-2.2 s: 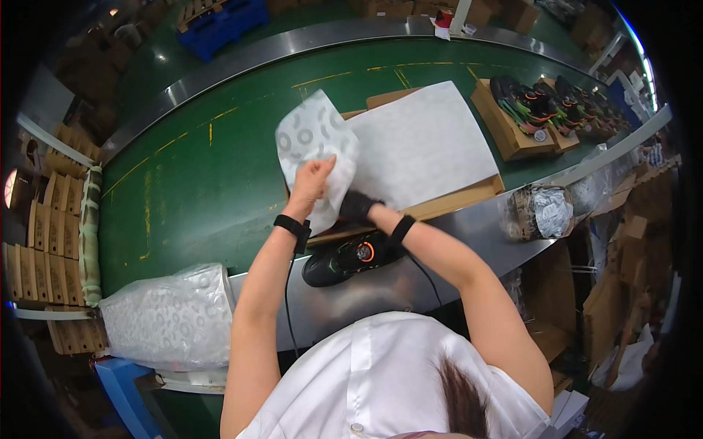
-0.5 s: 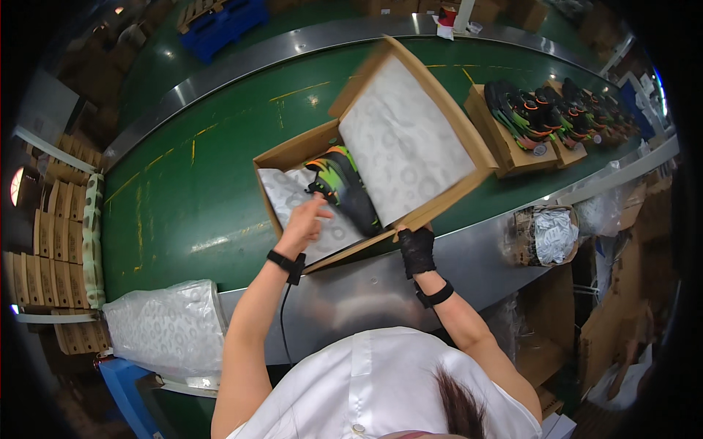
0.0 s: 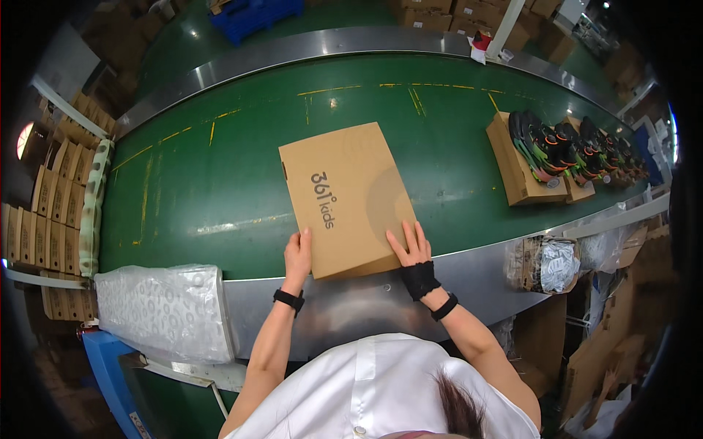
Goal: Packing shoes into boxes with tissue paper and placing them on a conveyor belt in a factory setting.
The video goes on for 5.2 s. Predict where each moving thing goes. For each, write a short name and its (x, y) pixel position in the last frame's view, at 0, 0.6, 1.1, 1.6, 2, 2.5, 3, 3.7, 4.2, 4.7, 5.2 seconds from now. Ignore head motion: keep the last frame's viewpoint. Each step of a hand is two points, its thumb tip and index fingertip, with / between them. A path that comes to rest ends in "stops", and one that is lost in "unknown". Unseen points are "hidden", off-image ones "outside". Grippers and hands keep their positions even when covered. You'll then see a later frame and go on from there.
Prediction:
brown cardboard shoe box: (347, 200) (302, 235) (170, 380) hidden hidden hidden hidden hidden hidden hidden hidden
brown cardboard shoe box: (522, 170) (522, 170) (522, 170) (522, 170) (522, 170) (510, 177) (422, 223) (422, 223) (422, 223) (421, 185) (403, 182)
black and green sneaker: (533, 145) (533, 145) (533, 145) (533, 145) (533, 145) (533, 145) (533, 145) (366, 227) (325, 335) stops
black and green sneaker: (557, 143) (557, 143) (557, 143) (557, 143) (557, 143) (557, 143) (557, 143) (405, 203) (333, 297) (327, 296) (327, 296)
small white desiccant packet: hidden hidden hidden (239, 322) (279, 328) (304, 344) (309, 317) (251, 316) (278, 293) (311, 266) (348, 234)
left hand: (306, 229)/(308, 238) (256, 275)/(276, 264) (192, 414)/(200, 393) (225, 305)/(240, 304) (270, 306)/(282, 307) (296, 319)/(305, 320) (305, 295)/(311, 294) (242, 295)/(248, 293) (340, 225)/(340, 231) (384, 198)/(383, 215) (343, 220)/(334, 211)
right hand: (408, 248)/(388, 233) (379, 270)/(352, 260) (392, 296)/(387, 285) (520, 240)/(514, 237) (528, 205)/(521, 210) (493, 188)/(489, 200) (437, 242)/(441, 216) (400, 261)/(421, 237) (363, 340)/(367, 325) (426, 238)/(439, 210) (458, 240)/(454, 240)

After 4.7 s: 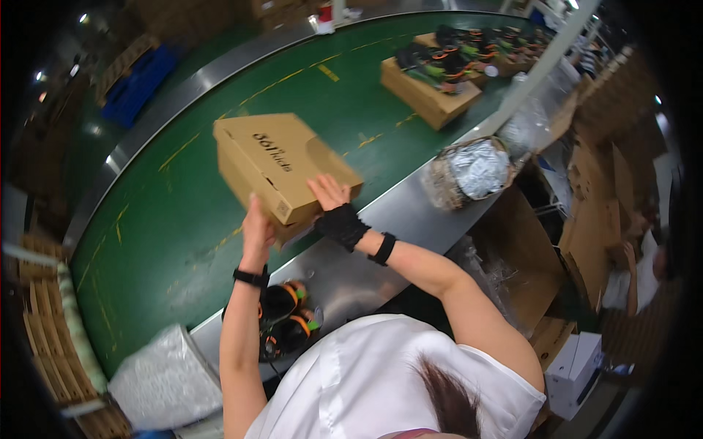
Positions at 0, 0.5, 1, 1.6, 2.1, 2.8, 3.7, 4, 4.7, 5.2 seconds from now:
brown cardboard shoe box: (283, 170) (288, 173) (280, 175) (265, 197) (269, 197) (286, 236) stops
black and green sneaker: (286, 335) (286, 335) (286, 335) (286, 335) (286, 335) (286, 335) (286, 335) (272, 340) (223, 235) hidden
patterned white tissue sheet: hidden hidden hidden hidden (158, 370) (255, 185) (279, 176) (273, 183) (246, 188) (261, 203)
small white desiccant packet: (240, 284) (253, 243) (253, 243) (253, 243) (253, 243) (253, 243) (253, 243) hidden hidden hidden
left hand: (256, 198)/(269, 212) (247, 233)/(240, 229) (165, 344)/(168, 344) (189, 363)/(178, 365) (134, 378)/(127, 376) (219, 252)/(200, 231) (185, 258)/(187, 257) (198, 281)/(199, 275) (193, 279)/(181, 266) (254, 261)/(246, 259)
right hand: (318, 212)/(312, 181) (358, 198)/(357, 200) (263, 257)/(262, 239) (267, 275)/(259, 268) (267, 281)/(263, 274) (351, 130)/(360, 115) (433, 147)/(451, 150) (304, 333)/(309, 332) (232, 254)/(241, 248) (296, 239)/(294, 220)

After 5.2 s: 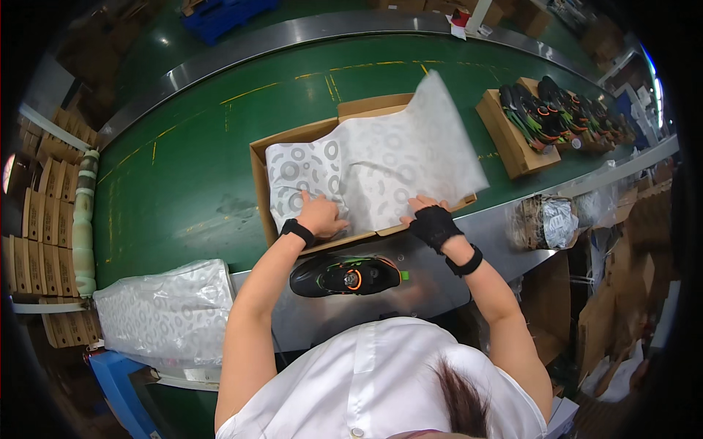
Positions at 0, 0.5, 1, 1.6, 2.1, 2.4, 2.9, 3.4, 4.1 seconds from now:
brown cardboard shoe box: (362, 187) (362, 187) (362, 187) (322, 169) (318, 183) (298, 197) hidden hidden hidden
brown cardboard shoe box: (514, 143) (514, 143) (514, 143) (514, 143) (514, 143) (514, 143) (503, 142) (468, 171) (448, 201)
black and green sneaker: (346, 275) (349, 275) (303, 183) hidden hidden hidden hidden hidden hidden
black and green sneaker: (523, 117) (523, 117) (523, 117) (523, 117) (523, 117) (523, 117) (523, 117) (482, 135) (427, 175)
black and green sneaker: (544, 114) (544, 114) (544, 114) (544, 114) (544, 114) (544, 114) (544, 114) (514, 136) (461, 149)
patterned white tissue sheet: (373, 170) (341, 182) (373, 165) (373, 165) hidden hidden hidden hidden hidden
left hand: (344, 224)/(331, 219) (349, 296)/(339, 257) (299, 183)/(311, 183) (249, 199)/(266, 198) (271, 210)/(280, 206) (243, 233)/(262, 220) (196, 357)/(204, 344) (218, 339)/(229, 325) (222, 317)/(233, 310)
right hand: (406, 221)/(411, 202) (371, 221)/(372, 203) (405, 239)/(399, 229) (391, 213)/(379, 191) (365, 215)/(349, 201) (399, 199)/(390, 173) (516, 161)/(516, 167) (458, 205)/(452, 204) (447, 176)/(458, 161)

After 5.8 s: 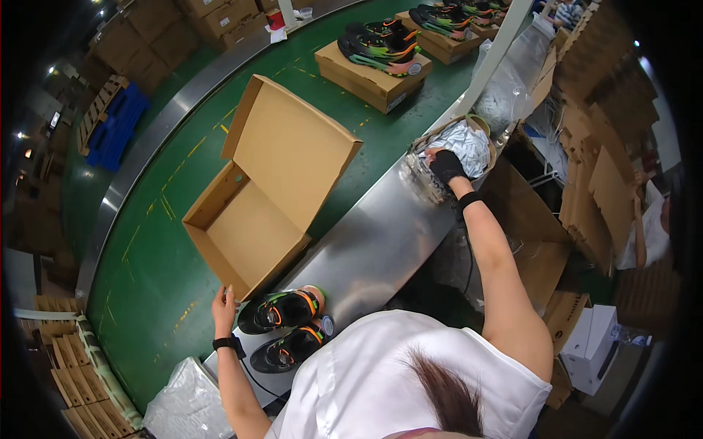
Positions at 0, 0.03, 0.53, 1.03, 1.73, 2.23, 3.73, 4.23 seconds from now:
brown cardboard shoe box: (269, 192) (269, 193) (261, 199) (257, 200) (252, 204) (196, 254) stops
patterned white tissue sheet: hidden hidden hidden (187, 409) (170, 408) (157, 306) (178, 278) (200, 211)
patterned white tissue sheet: hidden hidden hidden hidden hidden hidden (161, 250) (127, 305)
patterned white tissue sheet: hidden hidden hidden hidden hidden hidden (163, 392) (164, 366)
small white desiccant packet: hidden hidden (283, 208) (232, 273) (232, 273) hidden hidden hidden
left hand: (231, 289)/(230, 288) (228, 292)/(227, 290) (190, 377)/(190, 375) (213, 388)/(202, 392) (163, 428)/(167, 425) (139, 317)/(146, 314) (176, 316)/(150, 303) (136, 348)/(138, 340)
right hand: (427, 160)/(422, 149) (432, 158)/(428, 148) (296, 199)/(290, 182) (279, 284)/(267, 275) (274, 287)/(261, 279) (221, 358)/(199, 330) (176, 274)/(178, 249) (218, 181)/(223, 187)

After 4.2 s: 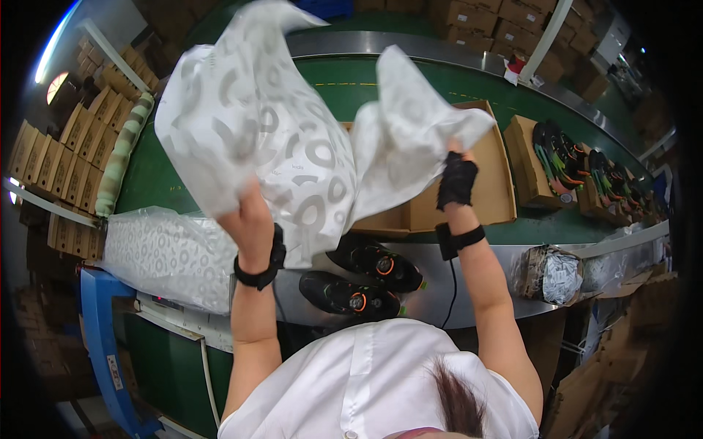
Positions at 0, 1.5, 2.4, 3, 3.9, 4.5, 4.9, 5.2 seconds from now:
brown cardboard shoe box: (439, 187) (439, 187) (439, 187) (439, 187) (401, 159) (373, 149) (359, 164) (385, 168)
black and green sneaker: (348, 297) (339, 294) (371, 171) (356, 213) hidden hidden hidden hidden
black and green sneaker: (377, 262) (377, 262) (377, 262) (377, 262) (347, 163) (360, 157) hidden hidden
patterned white tissue sheet: (406, 137) (446, 171) (401, 152) (406, 158) (412, 151) (412, 151) hidden hidden
patterned white tissue sheet: (247, 126) (205, 200) stops
patterned white tissue sheet: (308, 214) (205, 256) stops
left hand: (264, 166)/(275, 163) (326, 184)/(328, 186) (268, 149)/(266, 152) (376, 198)/(372, 186) (342, 159)/(353, 166) (318, 162)/(330, 174) (316, 182)/(322, 190) (335, 183)/(340, 193)
right hand: (453, 139)/(445, 145) (379, 316)/(381, 312) (378, 191)/(389, 195) (434, 203)/(444, 190) (415, 221)/(414, 217) (419, 208)/(427, 190) (405, 218)/(386, 200) (420, 227)/(407, 208)

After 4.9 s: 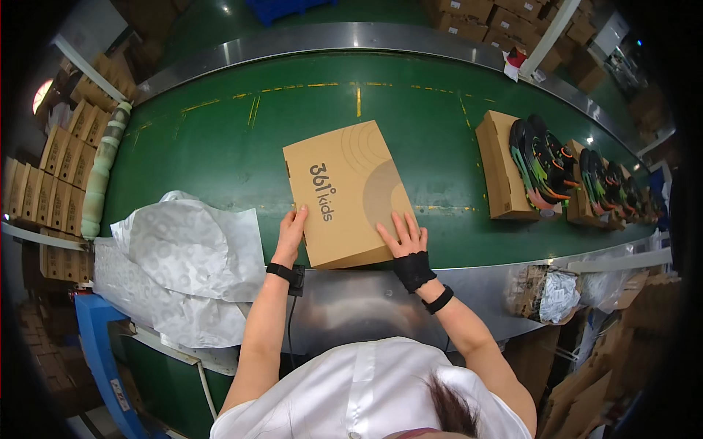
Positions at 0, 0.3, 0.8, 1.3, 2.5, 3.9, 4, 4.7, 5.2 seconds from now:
brown cardboard shoe box: (349, 195) (375, 199) (397, 225) (376, 230) (144, 394) stops
brown cardboard shoe box: (507, 173) (507, 173) (507, 173) (511, 183) (438, 225) (461, 202) (468, 208) (452, 205) (415, 224)
black and green sneaker: (533, 165) (533, 165) (533, 165) (533, 165) (446, 201) (339, 324) stops
black and green sneaker: (556, 158) (556, 158) (556, 158) (556, 158) (483, 179) (336, 274) stops
patterned white tissue sheet: (181, 247) (181, 247) (181, 247) (181, 247) (181, 247) (181, 247) (181, 247) (156, 220) (145, 222)
left hand: (302, 207)/(309, 212) (323, 206)/(329, 214) (346, 229)/(349, 232) (317, 246)/(333, 241) (166, 319)/(169, 314) (379, 238)/(363, 227) (363, 241)/(354, 233) (208, 239)/(185, 214) (228, 213)/(227, 205)
right hand: (401, 243)/(381, 226) (418, 253)/(404, 234) (409, 301)/(410, 274) (493, 207)/(490, 211) (471, 214)/(484, 197) (509, 248)/(521, 234) (548, 256)/(552, 250) (562, 258)/(562, 248) (327, 291)/(327, 237)

